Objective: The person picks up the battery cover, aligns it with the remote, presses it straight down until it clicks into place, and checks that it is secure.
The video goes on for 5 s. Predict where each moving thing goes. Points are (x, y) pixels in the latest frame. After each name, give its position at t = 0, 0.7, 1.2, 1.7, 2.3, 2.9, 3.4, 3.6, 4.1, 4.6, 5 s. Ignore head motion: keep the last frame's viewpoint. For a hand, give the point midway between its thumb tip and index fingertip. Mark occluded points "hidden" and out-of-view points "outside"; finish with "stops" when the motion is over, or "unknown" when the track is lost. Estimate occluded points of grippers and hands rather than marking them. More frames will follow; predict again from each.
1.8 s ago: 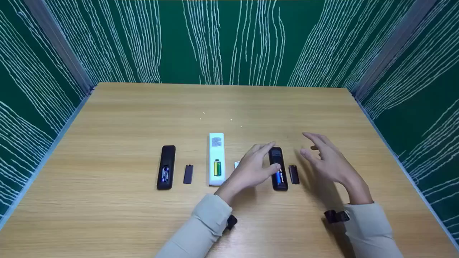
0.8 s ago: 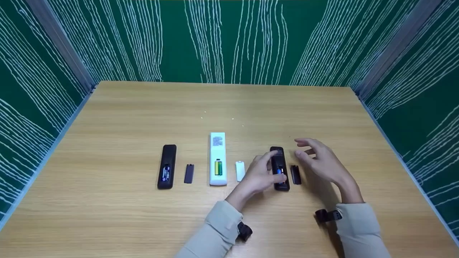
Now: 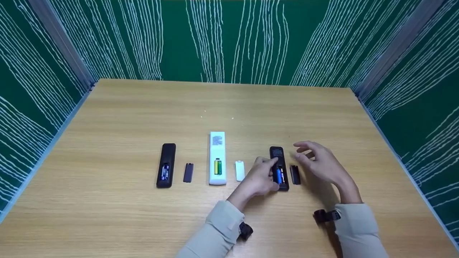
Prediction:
black battery cover: (296, 175) (296, 175) (296, 175) (295, 174) (292, 166) (285, 166) (282, 171) (281, 172) stops
right hand: (303, 148) (303, 160) (302, 165) (302, 165) (302, 157) (295, 156) (293, 162) (293, 163) stops

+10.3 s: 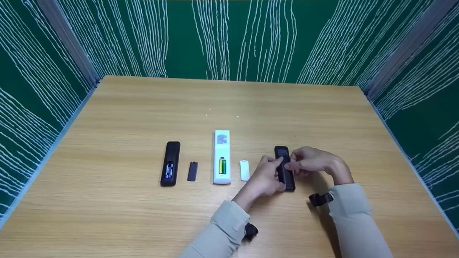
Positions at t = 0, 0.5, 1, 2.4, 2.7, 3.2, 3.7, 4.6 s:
right hand: (299, 167) (301, 167) (302, 169) (303, 177) (302, 175) (301, 170) (301, 167) (301, 171)

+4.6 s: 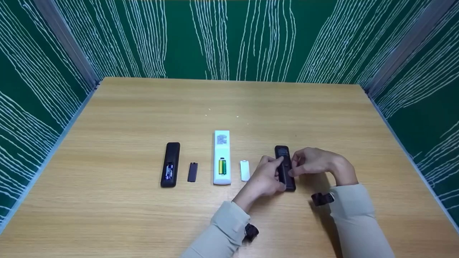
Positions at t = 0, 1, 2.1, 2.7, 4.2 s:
left hand: (291, 170) (292, 171) (292, 171) (287, 158) (233, 157)
right hand: (301, 171) (303, 176) (301, 167) (299, 154) (261, 143)

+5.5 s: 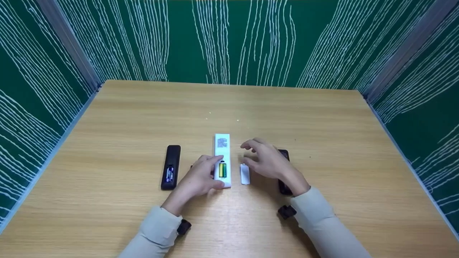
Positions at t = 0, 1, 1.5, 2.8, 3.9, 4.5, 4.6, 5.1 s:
white battery cover: (245, 174) (245, 174) (245, 174) (244, 173) (242, 170) (240, 166) (240, 165) (231, 160)
right hand: (251, 152) (251, 152) (253, 154) (253, 165) (252, 162) (251, 157) (251, 156) (245, 151)

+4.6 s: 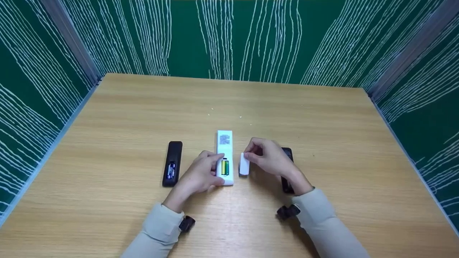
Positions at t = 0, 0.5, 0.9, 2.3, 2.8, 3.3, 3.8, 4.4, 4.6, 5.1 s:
white battery cover: (245, 164) (237, 158) (231, 157) (225, 164) stops
right hand: (255, 153) (248, 149) (242, 147) (237, 153) (236, 154) (235, 155) stops

